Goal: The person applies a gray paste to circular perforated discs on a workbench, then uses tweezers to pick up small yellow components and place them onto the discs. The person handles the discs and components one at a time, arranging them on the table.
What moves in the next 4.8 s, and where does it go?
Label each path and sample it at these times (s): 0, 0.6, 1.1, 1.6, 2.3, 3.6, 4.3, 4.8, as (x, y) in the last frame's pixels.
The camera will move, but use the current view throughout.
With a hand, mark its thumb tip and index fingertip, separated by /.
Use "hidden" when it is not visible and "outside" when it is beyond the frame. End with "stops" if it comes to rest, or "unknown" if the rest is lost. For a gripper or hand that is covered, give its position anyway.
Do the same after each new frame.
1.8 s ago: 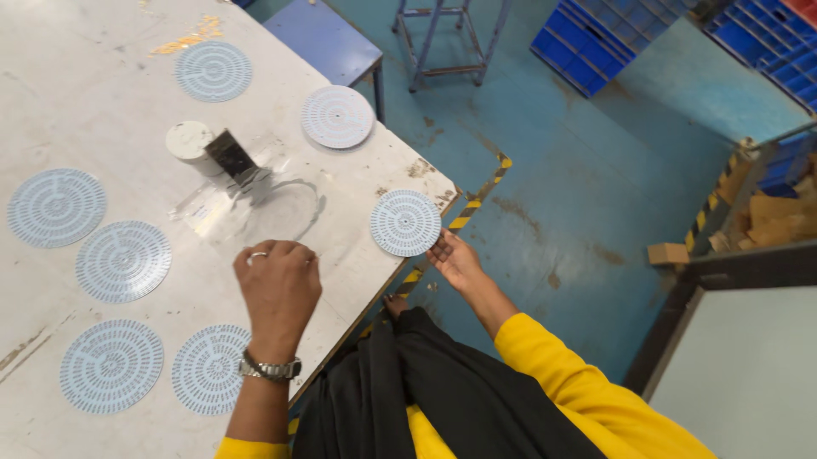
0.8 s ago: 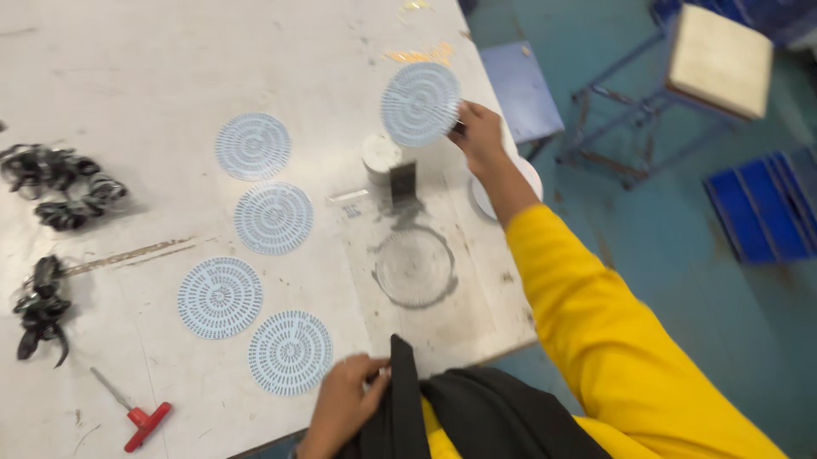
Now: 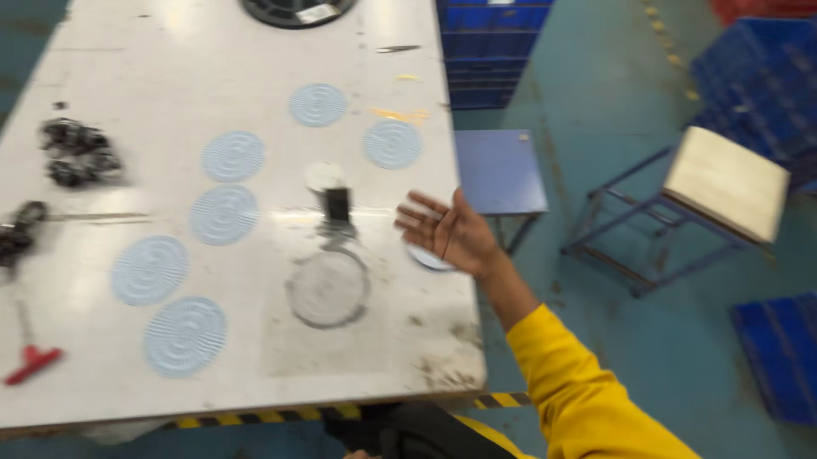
left hand: (405, 458)/(404, 442) outside (528, 400)/(502, 366) (545, 313)/(518, 306) (550, 152)/(531, 151) (486, 103)/(481, 95) (424, 200)/(412, 210) (425, 259)/(416, 276)
right hand: (455, 172)/(395, 181) outside (715, 376)/(704, 366) (668, 220)/(660, 213) (517, 18)/(502, 13) (394, 5)/(379, 21) (395, 118)/(385, 122) (382, 173)/(376, 178)

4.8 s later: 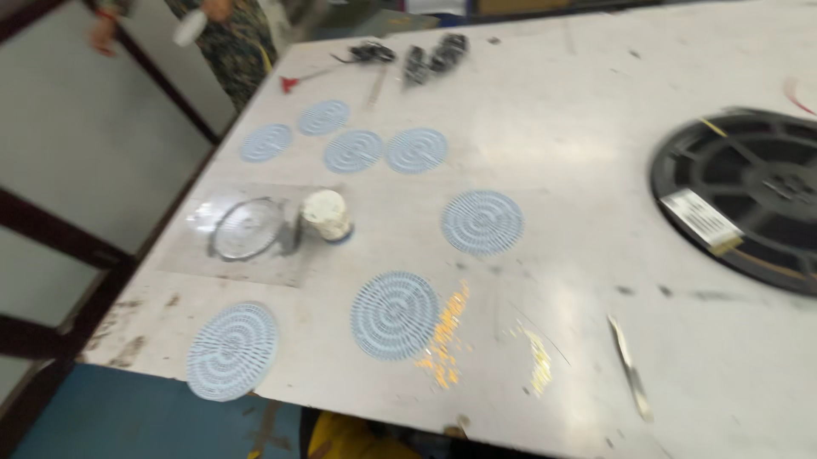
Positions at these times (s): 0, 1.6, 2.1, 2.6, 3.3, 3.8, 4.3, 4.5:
metal tweezers: (629, 367) (629, 367) (629, 367) (629, 367) (629, 367) (629, 367) (652, 332) (692, 340)
left hand: (355, 407)/(347, 393) (505, 400)/(497, 375) unknown
right hand: (510, 377)/(508, 369) (516, 424)/(515, 419) (511, 433)/(509, 430) (509, 412)/(509, 410) (740, 411)/outside (725, 376)/(797, 337) (662, 326)/(686, 324) (716, 343)/(727, 343)

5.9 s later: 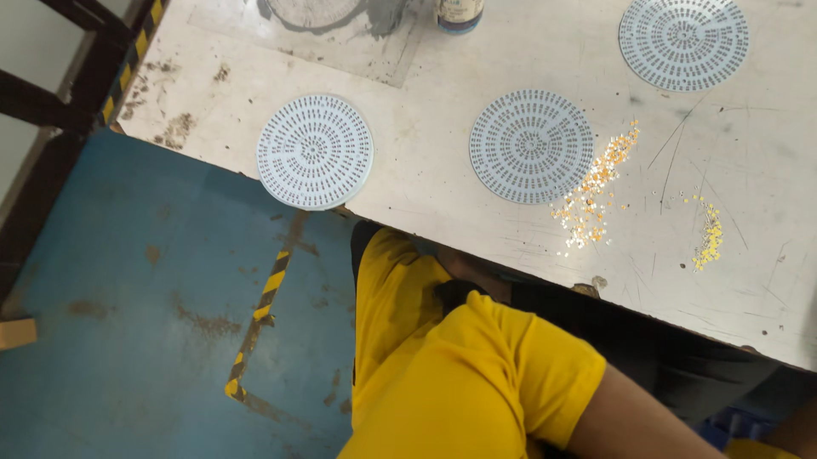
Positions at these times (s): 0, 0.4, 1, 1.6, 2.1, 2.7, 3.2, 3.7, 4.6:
metal tweezers: hidden hidden hidden (781, 300) (689, 73) (601, 282) (653, 208) (662, 166) (748, 260)
pile of tiny orange-yellow components: (596, 189) (596, 189) (596, 189) (596, 189) (596, 189) (596, 189) (599, 171) (603, 154) (618, 165)

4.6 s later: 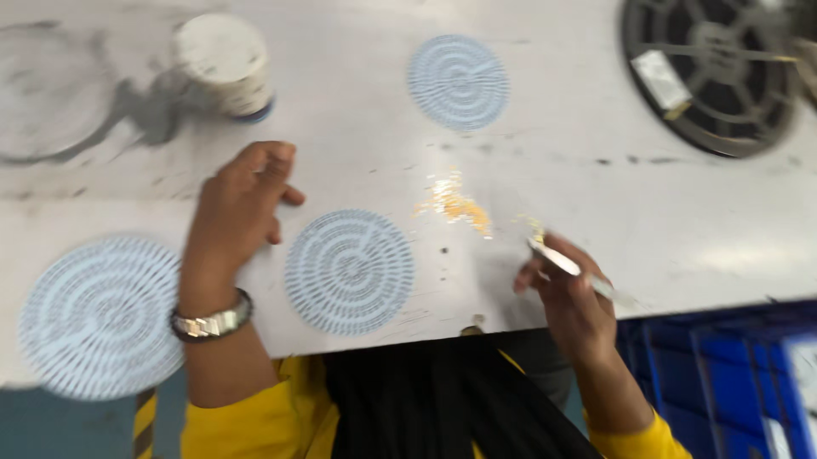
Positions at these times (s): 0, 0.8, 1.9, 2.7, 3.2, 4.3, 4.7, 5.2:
metal tweezers: (572, 269) (519, 284) (512, 278) (513, 294) (521, 262) (515, 268) (509, 269) (506, 269)
left hand: (288, 149)/(294, 155) (291, 228)/(293, 207) (331, 178)/(325, 175) (371, 168)/(377, 187) (376, 184)/(376, 202) (368, 184)/(373, 203) stops
right hand: (579, 278)/(547, 240) (499, 287)/(501, 276) (515, 273)/(488, 261) (491, 284)/(490, 276) (507, 253)/(512, 245) (495, 260)/(502, 253) (490, 265)/(497, 256) (487, 265)/(496, 254)

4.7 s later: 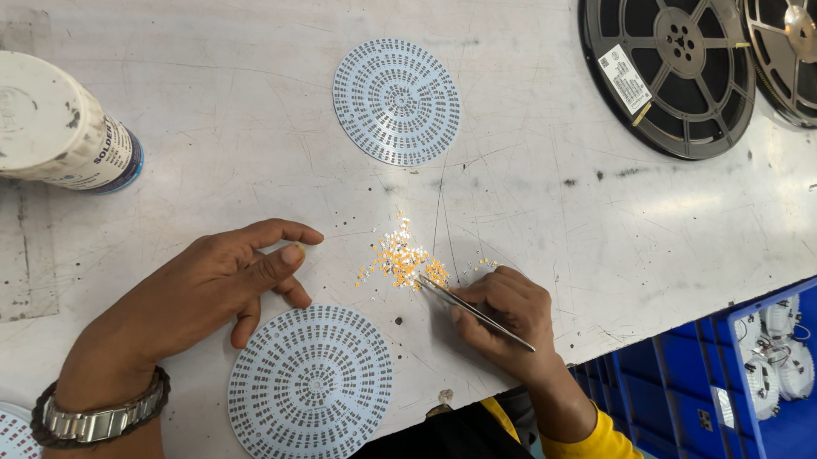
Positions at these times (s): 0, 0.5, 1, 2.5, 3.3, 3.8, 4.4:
metal tweezers: (476, 312) (473, 313) (474, 311) (453, 364) (457, 353) stops
left hand: (297, 240)/(309, 249) (293, 238)/(308, 247) (293, 238)/(307, 246) (339, 234)/(337, 227) (345, 234)/(342, 224) (347, 234)/(345, 222) (370, 253)/(366, 237)
right hand: (454, 310)/(461, 298) (452, 309)/(460, 296) (454, 307)/(460, 293) (430, 362)/(430, 352) (433, 351)/(434, 342) stops

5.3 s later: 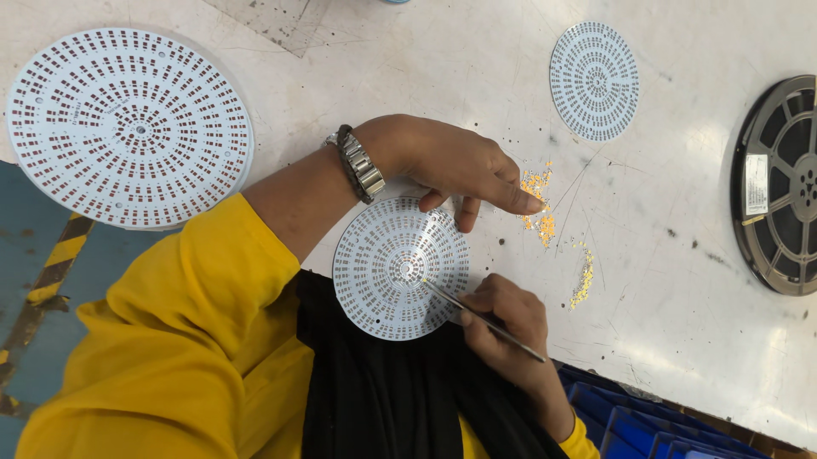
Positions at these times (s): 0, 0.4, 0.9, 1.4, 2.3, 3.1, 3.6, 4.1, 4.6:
metal tweezers: (485, 321) (495, 312) (499, 308) stops
right hand: (460, 313)/(465, 303) (471, 304)/(476, 294) (475, 300)/(480, 291) stops

